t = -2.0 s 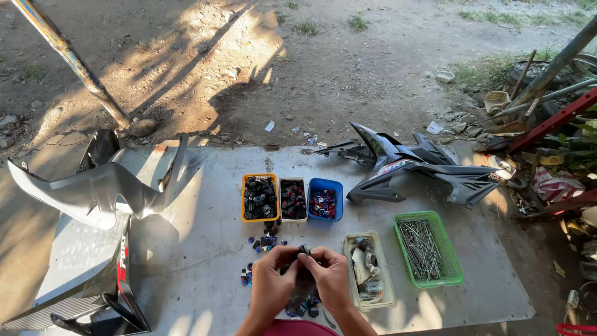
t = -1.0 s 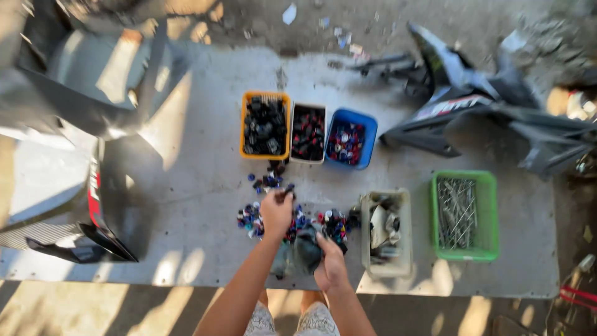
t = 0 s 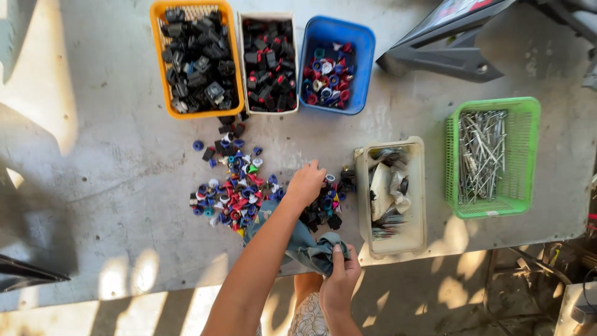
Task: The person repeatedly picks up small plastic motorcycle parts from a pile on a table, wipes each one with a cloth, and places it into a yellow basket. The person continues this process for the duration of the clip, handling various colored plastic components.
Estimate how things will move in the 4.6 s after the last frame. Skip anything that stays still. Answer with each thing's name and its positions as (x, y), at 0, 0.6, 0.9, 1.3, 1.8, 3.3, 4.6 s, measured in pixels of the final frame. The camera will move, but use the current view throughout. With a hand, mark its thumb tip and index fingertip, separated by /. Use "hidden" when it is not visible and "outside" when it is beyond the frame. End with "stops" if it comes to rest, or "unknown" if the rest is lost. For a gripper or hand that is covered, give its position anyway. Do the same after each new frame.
grey-blue cloth: (310, 246) (283, 258) (306, 321) outside outside outside outside
left hand: (320, 183)/(318, 177) (269, 259)/(272, 254) (291, 297)/(301, 289) (259, 297)/(275, 278) outside outside outside
right hand: (338, 248)/(331, 247) (282, 277)/(285, 267) outside outside outside outside outside

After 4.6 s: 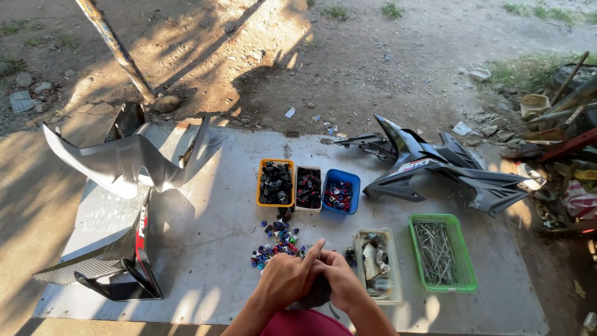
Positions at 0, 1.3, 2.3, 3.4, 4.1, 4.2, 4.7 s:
grey-blue cloth: (315, 289) (321, 253) (315, 280) (322, 265) (313, 274) (312, 279) (315, 265)
small white plastic cap: hidden hidden hidden (317, 246) (305, 270) (307, 267) (306, 249)
left hand: (319, 264)/(319, 238) (323, 246)/(322, 235) (295, 229)/(293, 232) (319, 246)/(317, 246) (302, 272)/(302, 269) (303, 268)/(305, 268) (305, 251)/(305, 254)
right hand: (310, 266)/(306, 262) (325, 252)/(315, 247) (328, 264)/(323, 271) (340, 268)/(336, 264) (309, 283)/(308, 277) (311, 280)/(312, 272) (315, 258)/(326, 239)

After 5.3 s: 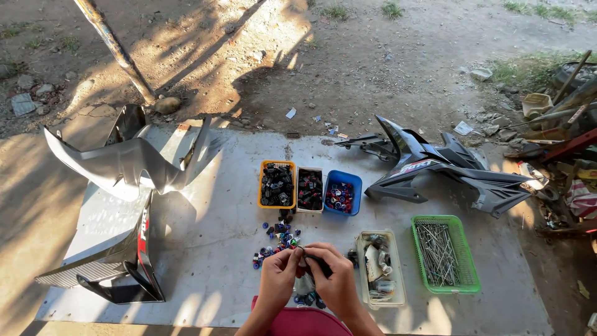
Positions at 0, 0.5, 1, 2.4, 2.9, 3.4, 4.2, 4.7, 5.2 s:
grey-blue cloth: (312, 273) (318, 271) (317, 288) (327, 290) (335, 267) (333, 264) (335, 261) (337, 277) (321, 298)
small white plastic cap: (301, 251) (303, 257) (306, 264) (311, 268) (323, 240) hidden hidden hidden hidden
small white plastic cap: hidden hidden hidden hidden hidden hidden (335, 239) (326, 280) (323, 277)
left hand: (298, 251)/(305, 267) (302, 262)/(306, 251) (305, 277)/(309, 261) (313, 281)/(311, 243) (324, 242)/(326, 233) (339, 203)/(335, 203) (333, 238)/(333, 239) (326, 288)/(329, 277) (322, 288)/(326, 272)
right hand: (308, 261)/(305, 252) (308, 267)/(307, 260) (311, 263)/(314, 267) (326, 277)/(320, 273) (357, 254)/(349, 247) (347, 280)/(348, 269) (352, 264)/(351, 258) (330, 289)/(328, 283) (327, 271)/(319, 265)

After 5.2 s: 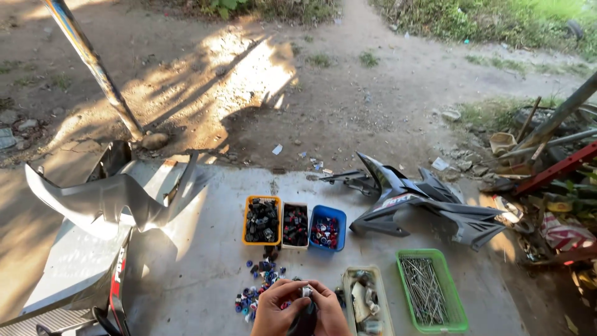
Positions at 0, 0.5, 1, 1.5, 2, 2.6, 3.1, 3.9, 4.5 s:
grey-blue cloth: (304, 315) (304, 290) (298, 296) (302, 303) (328, 297) (336, 286) (332, 287) (335, 280) (333, 282)
small white plastic cap: (306, 291) (292, 273) (289, 272) (295, 282) (317, 290) (322, 278) (319, 272) (321, 269) (318, 266)
left hand: (305, 302)/(308, 287) (290, 276)/(296, 275) (291, 275)/(298, 279) (295, 287)/(301, 284) (318, 295)/(320, 295) (323, 285)/(325, 284) (320, 277)/(321, 274) (320, 273)/(324, 274) (317, 270)/(319, 267)
right hand: (310, 288)/(303, 283) (301, 276)/(296, 268) (298, 280)/(296, 275) (310, 291)/(309, 282) (329, 287)/(327, 280) (334, 276)/(330, 270) (334, 275)/(329, 270) (334, 268)/(329, 264) (330, 272)/(325, 265)

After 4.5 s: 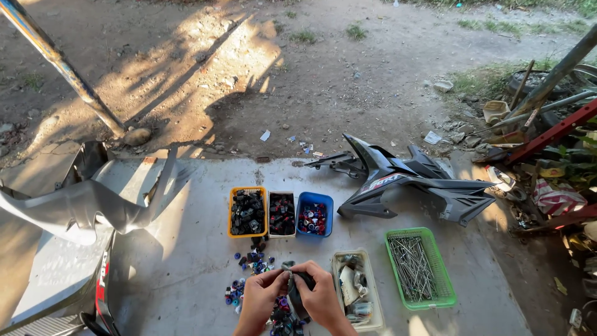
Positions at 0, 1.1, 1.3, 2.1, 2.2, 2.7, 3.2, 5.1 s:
grey-blue cloth: (298, 290) (289, 300) (292, 305) (287, 309) (282, 299) (275, 304) (297, 284) (284, 326)
small white plastic cap: (287, 272) (274, 283) (273, 287) (281, 288) (278, 280) (275, 278) (290, 256) hidden
left hand: (285, 276)/(289, 272) (281, 297)/(278, 283) (279, 295)/(273, 286) (276, 290)/(280, 291) (276, 284)/(278, 284) (273, 281)/(275, 281) (290, 256)/(289, 258) (269, 312)/(272, 299)
right hand: (295, 279)/(290, 273) (284, 287)/(282, 286) (283, 295)/(282, 294) (285, 293)/(280, 292) (288, 289)/(282, 285) (279, 289)/(275, 288) (305, 278)/(314, 265) (286, 321)/(283, 310)

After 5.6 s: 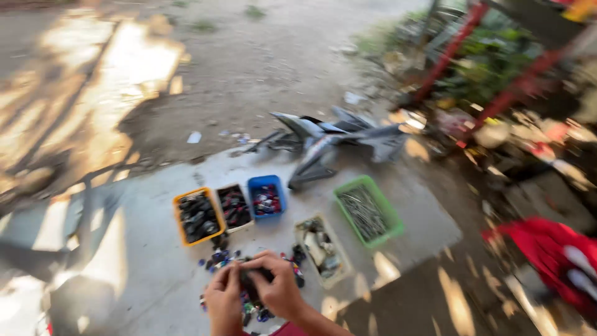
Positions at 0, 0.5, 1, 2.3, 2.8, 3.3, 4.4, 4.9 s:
grey-blue cloth: (252, 281) (259, 295) (290, 287) (212, 320) (216, 318) (238, 266) (246, 302) (238, 299)
black switch with pale tip: (235, 267) (242, 270) (278, 269) (204, 301) (206, 299) (222, 283) (213, 305) (213, 292)
left hand: (236, 272)/(242, 268) (242, 269)/(246, 263) (273, 272)/(279, 265) (202, 304)/(209, 291) (204, 303)/(209, 289) (210, 285)/(217, 268) (228, 313)/(213, 273) (214, 301)/(208, 282)
right hand: (253, 273)/(246, 267) (256, 281)/(248, 278) (286, 274)/(281, 269) (216, 306)/(205, 298) (207, 313)/(197, 310) (237, 257)/(225, 252) (235, 296)/(229, 292) (238, 278)/(231, 274)

